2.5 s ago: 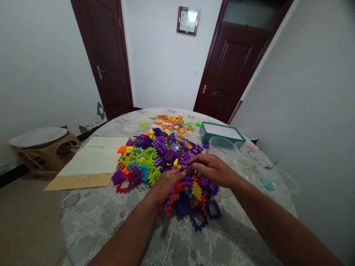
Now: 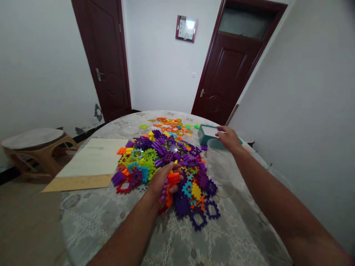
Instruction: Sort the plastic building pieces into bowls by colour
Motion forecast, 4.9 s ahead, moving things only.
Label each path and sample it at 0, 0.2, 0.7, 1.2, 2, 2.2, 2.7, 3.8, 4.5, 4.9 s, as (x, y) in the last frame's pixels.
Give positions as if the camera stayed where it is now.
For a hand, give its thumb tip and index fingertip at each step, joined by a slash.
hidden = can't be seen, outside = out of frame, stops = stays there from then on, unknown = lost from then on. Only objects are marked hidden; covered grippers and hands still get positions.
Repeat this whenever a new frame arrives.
orange square frame: (168, 194) (169, 194) (175, 187) (188, 180) (223, 169) (215, 172) stops
orange tube block: (174, 178) (174, 176) (175, 174) (174, 175) (174, 177) (174, 177) (175, 176) (204, 166) (238, 176) (238, 176)
purple toothed plate: (164, 190) (165, 188) (170, 187) (170, 186) (173, 190) (173, 191) (174, 191) (172, 200) (173, 197) (177, 188)
left hand: (174, 163)/(179, 166) (172, 162)/(178, 165) (170, 161)/(175, 165) (169, 159)/(173, 165) (177, 160)/(180, 167) (177, 160)/(181, 168) (174, 159)/(179, 168) (182, 164)/(186, 173) (176, 161)/(182, 170) (171, 160)/(179, 169)
right hand: (217, 133)/(215, 128) (193, 166)/(190, 159) (176, 199)/(175, 195) (194, 179)/(193, 176) (229, 165)/(224, 161) (232, 165)/(226, 161) (216, 179)/(214, 181) (212, 172)/(208, 161) (189, 201)/(179, 189) (186, 196)/(183, 191)

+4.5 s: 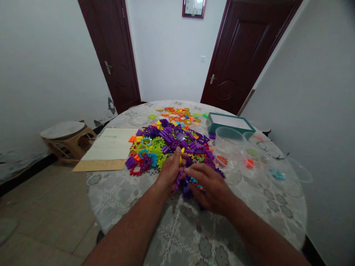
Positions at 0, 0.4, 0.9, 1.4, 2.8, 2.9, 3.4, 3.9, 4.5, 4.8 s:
purple toothed plate: (179, 180) (182, 172) (201, 153) (229, 112) hidden hidden hidden hidden hidden hidden
small yellow peg: hidden hidden (183, 155) (183, 155) (231, 137) (227, 142) stops
yellow tube block: (182, 160) (176, 160) hidden hidden hidden hidden hidden (197, 175) stops
dark purple pentagon frame: (203, 200) (203, 200) (203, 200) (203, 200) (203, 200) (203, 200) (203, 200) (218, 193) (213, 189) (213, 189)
left hand: (181, 147)/(187, 156) (176, 146)/(184, 155) (187, 153)/(188, 150) (188, 156)/(186, 148) (191, 159)/(191, 157) (191, 159)/(191, 157) (195, 162)/(195, 156) (215, 200)/(204, 167) (199, 182)/(200, 171) (196, 179)/(199, 170)
right hand: (193, 183)/(184, 172) (191, 179)/(187, 174) (209, 158)/(207, 157) (235, 115)/(235, 109) (241, 141)/(240, 135) (243, 140)/(239, 136) (230, 152)/(224, 148) (239, 150)/(232, 146) (230, 153)/(224, 149) (217, 158)/(211, 153)

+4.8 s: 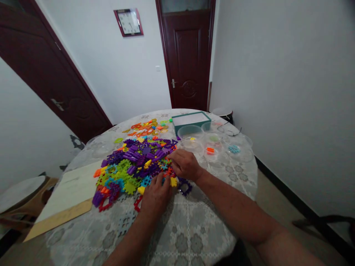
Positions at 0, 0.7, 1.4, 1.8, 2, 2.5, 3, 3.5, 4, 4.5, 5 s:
orange square plate: hidden hidden hidden (156, 173) (157, 168) (161, 166) (160, 163) (211, 138) (207, 155) stops
orange toothed ring: hidden hidden hidden hidden hidden hidden hidden (151, 168) (157, 168) (164, 155) (178, 154)
yellow gear plate: (174, 182) (175, 181) (161, 174) (142, 164) (141, 161) (139, 165) (137, 163) (143, 164) (147, 164) stops
left hand: (167, 186)/(169, 177) (166, 183)/(171, 177) (161, 181)/(164, 172) (151, 171)/(147, 166) (152, 166)/(148, 163) (149, 168)/(148, 165) (146, 168)/(144, 166) (153, 170)/(151, 166) (156, 172)/(156, 167) (153, 168)/(155, 168) (154, 168)/(156, 169)
right hand: (173, 161)/(167, 160) (172, 164)/(165, 162) (165, 172)/(158, 169) (162, 171)/(155, 163) (165, 165)/(159, 160) (165, 165)/(163, 165) (166, 166)/(160, 165) (213, 136)/(213, 134) (162, 169)/(160, 166) (171, 156)/(173, 155) (213, 138)/(212, 134)

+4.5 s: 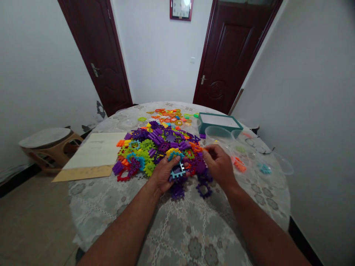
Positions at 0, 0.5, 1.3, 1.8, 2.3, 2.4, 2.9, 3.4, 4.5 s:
orange toothed ring: (196, 148) (211, 152) (237, 160) stops
purple toothed frame: hidden hidden (195, 158) (204, 139) (212, 123) hidden hidden hidden hidden
light blue square frame: (178, 171) (179, 172) (177, 170) (177, 169) (174, 171) (174, 170) (212, 143) (264, 168) (264, 168)
blue gear ring: (176, 156) (177, 157) (175, 155) (173, 154) (174, 155) (174, 155) (178, 155) (184, 160) (254, 145)
yellow gear plate: (172, 152) (173, 152) (171, 151) (172, 151) (172, 150) (172, 150) (174, 150) (179, 154) (181, 157)
left hand: (181, 157)/(181, 157) (182, 158)/(182, 158) (180, 156)/(181, 156) (178, 155)/(178, 156) (178, 155)/(176, 157) (179, 156)/(176, 157) (181, 158)/(180, 157) (188, 162)/(185, 163) (182, 156)/(184, 159)
right hand: (204, 152)/(204, 151) (248, 148)/(248, 144) (200, 158)/(198, 160) unknown

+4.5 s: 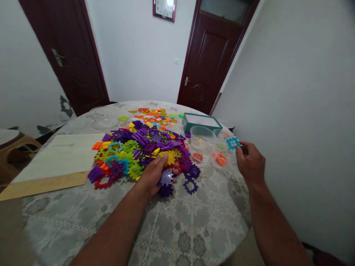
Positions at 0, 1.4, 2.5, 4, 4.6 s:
blue gear ring: (233, 143) (240, 162) stops
yellow gear plate: (169, 157) (195, 155) (201, 140) stops
dark purple square plate: (166, 177) (167, 181) (163, 176) (185, 151) (194, 119)
left hand: (170, 156)/(172, 159) (177, 162)/(177, 163) (167, 155)/(171, 159) (158, 152)/(168, 158) (157, 152)/(167, 157)
right hand: (238, 148)/(240, 144) (203, 156)/(200, 155) (215, 134)/(213, 130) (192, 153)/(189, 150) (201, 118)/(200, 115)

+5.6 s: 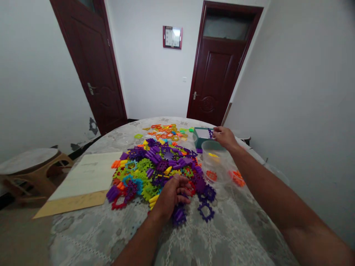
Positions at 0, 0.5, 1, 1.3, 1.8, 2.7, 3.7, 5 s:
left hand: (178, 173)/(187, 181) (175, 173)/(183, 180) (176, 174)/(183, 179) (178, 175)/(185, 181) (188, 185)/(188, 184) (191, 209)/(199, 191) (194, 207)/(198, 190) (193, 204)/(194, 186)
right hand: (213, 135)/(209, 132) (213, 202)/(207, 198) (207, 212)/(201, 205) (216, 205)/(212, 197) (212, 209)/(206, 200) (210, 214)/(200, 207) (211, 219)/(196, 205) (211, 216)/(204, 217)

